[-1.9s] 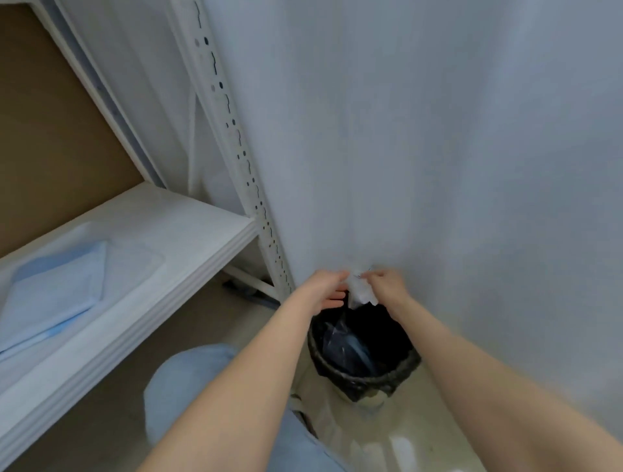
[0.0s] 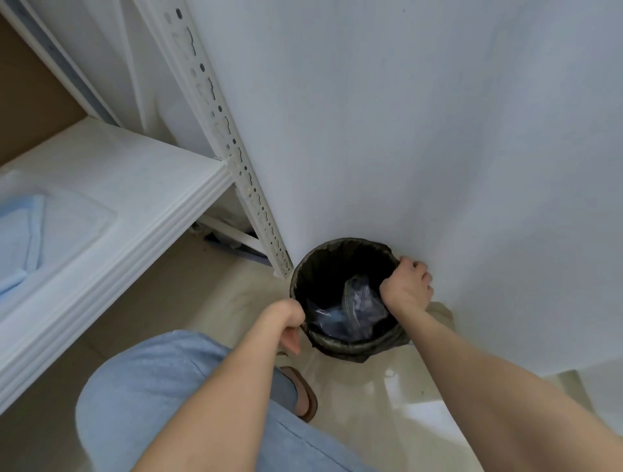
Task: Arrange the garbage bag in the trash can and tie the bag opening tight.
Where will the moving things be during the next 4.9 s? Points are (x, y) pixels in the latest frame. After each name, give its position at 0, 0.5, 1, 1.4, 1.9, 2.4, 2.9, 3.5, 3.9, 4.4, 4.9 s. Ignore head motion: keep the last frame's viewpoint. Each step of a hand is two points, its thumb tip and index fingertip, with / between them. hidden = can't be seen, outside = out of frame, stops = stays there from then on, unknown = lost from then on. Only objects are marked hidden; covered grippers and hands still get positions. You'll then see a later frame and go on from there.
black drawstring garbage bag: (343, 287) (330, 287) (332, 287) (330, 285) (321, 292) (320, 293) (322, 293) (316, 286) (318, 286) (324, 285) (325, 283)
left hand: (298, 327)/(303, 345) (282, 298)/(279, 299) (281, 298)/(293, 301) (283, 297)/(288, 296) (279, 306)/(284, 306) (286, 291)/(290, 289) (293, 278)/(301, 284) (278, 261)/(279, 266) (292, 285)/(276, 278) (288, 275)/(279, 269) (290, 254)/(264, 245)
right hand: (393, 281)/(404, 263) (391, 262)/(391, 266) (397, 277)/(396, 287) (395, 266)/(397, 274) (344, 266)/(349, 266) (344, 275)/(350, 277) (340, 266)/(344, 270) (328, 269)/(329, 269) (355, 256)/(360, 258) (364, 266)/(370, 258) (356, 247)/(364, 232)

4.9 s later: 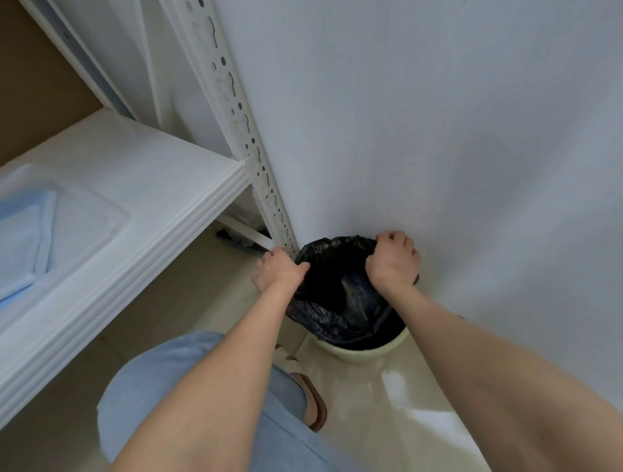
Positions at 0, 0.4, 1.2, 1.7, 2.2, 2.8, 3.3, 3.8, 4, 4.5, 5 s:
black drawstring garbage bag: (343, 294) (341, 295) (341, 300) (350, 303) (337, 295) (347, 297) (356, 304) (352, 309) (351, 308) (349, 313) (356, 308)
left hand: (306, 260)/(279, 249) (300, 249)/(303, 249) (317, 307)/(303, 308) (305, 303)/(301, 295) (293, 263)/(298, 275) (307, 240)/(303, 240) (314, 226)/(321, 213) (309, 206)/(323, 199) (304, 189)/(322, 188) (333, 199)/(342, 182) (353, 235)/(351, 230)
right hand: (377, 256)/(384, 239) (383, 250)/(378, 244) (368, 302)/(388, 298) (395, 266)/(392, 256) (374, 251)/(372, 264) (379, 243)/(377, 261) (365, 203)/(368, 218) (361, 196)/(352, 180) (348, 206)/(345, 179) (308, 228)/(312, 220) (331, 189)/(323, 198)

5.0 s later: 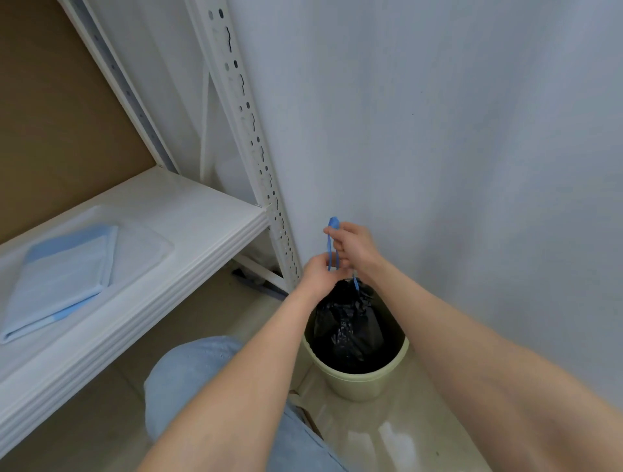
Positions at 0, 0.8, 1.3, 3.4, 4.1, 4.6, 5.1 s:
left hand: (349, 267)/(348, 263) (353, 277)/(350, 278) (351, 292)/(347, 287) (281, 300)/(283, 290) (314, 289)/(314, 291) (317, 293)/(326, 292) (328, 297)/(329, 295)
right hand: (332, 230)/(326, 235) (331, 223)/(323, 241) (339, 222)/(332, 240) (389, 299)/(384, 298) (366, 282)/(371, 289) (364, 292)/(359, 292) (368, 294)/(362, 290)

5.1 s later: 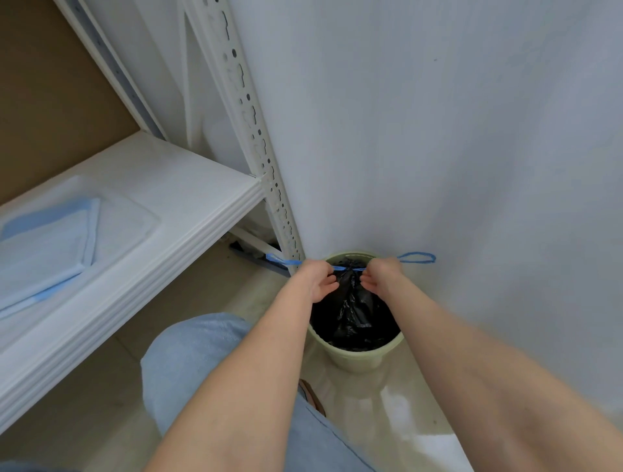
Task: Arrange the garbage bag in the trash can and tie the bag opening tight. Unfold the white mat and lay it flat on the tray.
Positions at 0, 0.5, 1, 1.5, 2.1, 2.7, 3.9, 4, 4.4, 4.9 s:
white mat with blue border: (45, 251) (45, 251) (45, 251) (50, 251) (66, 259) (70, 258) outside outside outside (18, 287)
left hand: (329, 274)/(329, 271) (258, 222)/(261, 210) (93, 214)/(100, 194) outside (16, 298)/(7, 300) (63, 304)/(43, 268) outside outside outside outside
right hand: (371, 271)/(365, 266) (311, 208)/(322, 195) (105, 191)/(123, 169) (54, 234)/(84, 209) (71, 252)/(111, 224) (102, 225)/(117, 212) (54, 208)/(92, 200) (30, 206)/(82, 189) outside (2, 247)/(0, 232)

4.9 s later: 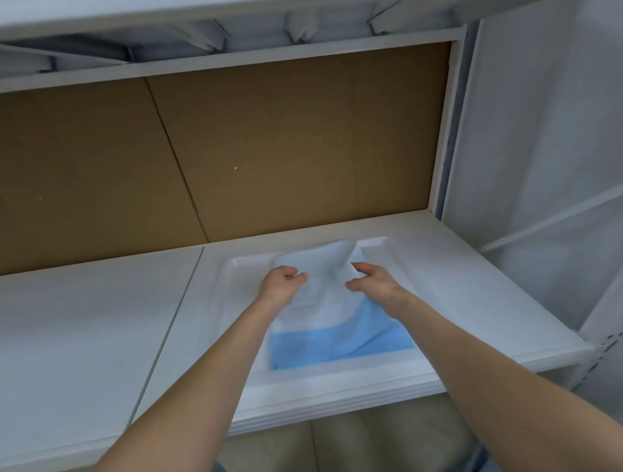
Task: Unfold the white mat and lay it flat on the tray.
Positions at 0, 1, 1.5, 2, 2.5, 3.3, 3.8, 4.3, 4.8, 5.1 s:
white mat with blue border: (326, 309) (330, 311) (297, 305) (284, 293) (329, 295) (360, 296) (374, 300) (383, 306) (301, 289) (310, 309)
left hand: (308, 272)/(296, 271) (316, 269)/(318, 272) (221, 273)/(232, 262) (176, 298)/(173, 286) (266, 322)/(266, 325) (332, 365)/(332, 308) (364, 301)/(367, 315) (336, 284)/(344, 279) (168, 318)/(168, 321) (171, 344)/(160, 337)
right hand: (345, 284)/(344, 268) (346, 279)/(348, 270) (354, 315)/(385, 296) (384, 262)/(379, 255) (351, 309)/(371, 324) (371, 306)/(377, 304) (427, 264)/(403, 287) (403, 315)/(406, 306) (432, 279)/(445, 244) (432, 289)/(439, 277)

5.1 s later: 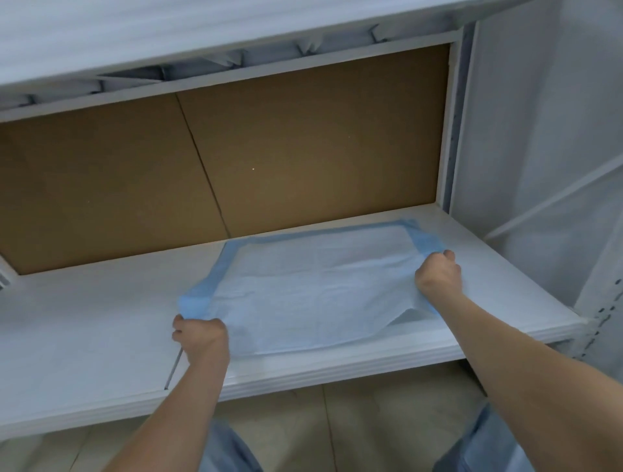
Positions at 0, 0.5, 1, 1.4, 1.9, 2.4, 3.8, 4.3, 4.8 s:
white mat with blue border: (319, 287) (325, 291) (325, 293) (327, 295) (324, 295) (326, 298) (331, 307) (330, 306) (326, 301)
left hand: (201, 318)/(192, 312) (318, 354)/(314, 313) (308, 347)/(306, 345) (325, 351)/(313, 346) (328, 346)/(324, 335) (344, 351)/(341, 341) (293, 283)/(280, 273) (292, 248)/(297, 236) (277, 253)/(273, 249)
right hand: (431, 270)/(439, 260) (344, 323)/(354, 302) (381, 327)/(379, 330) (364, 326)/(368, 325) (370, 321)/(376, 320) (369, 336)/(378, 334) (350, 269)/(358, 249) (333, 243)/(332, 235) (300, 245)/(307, 242)

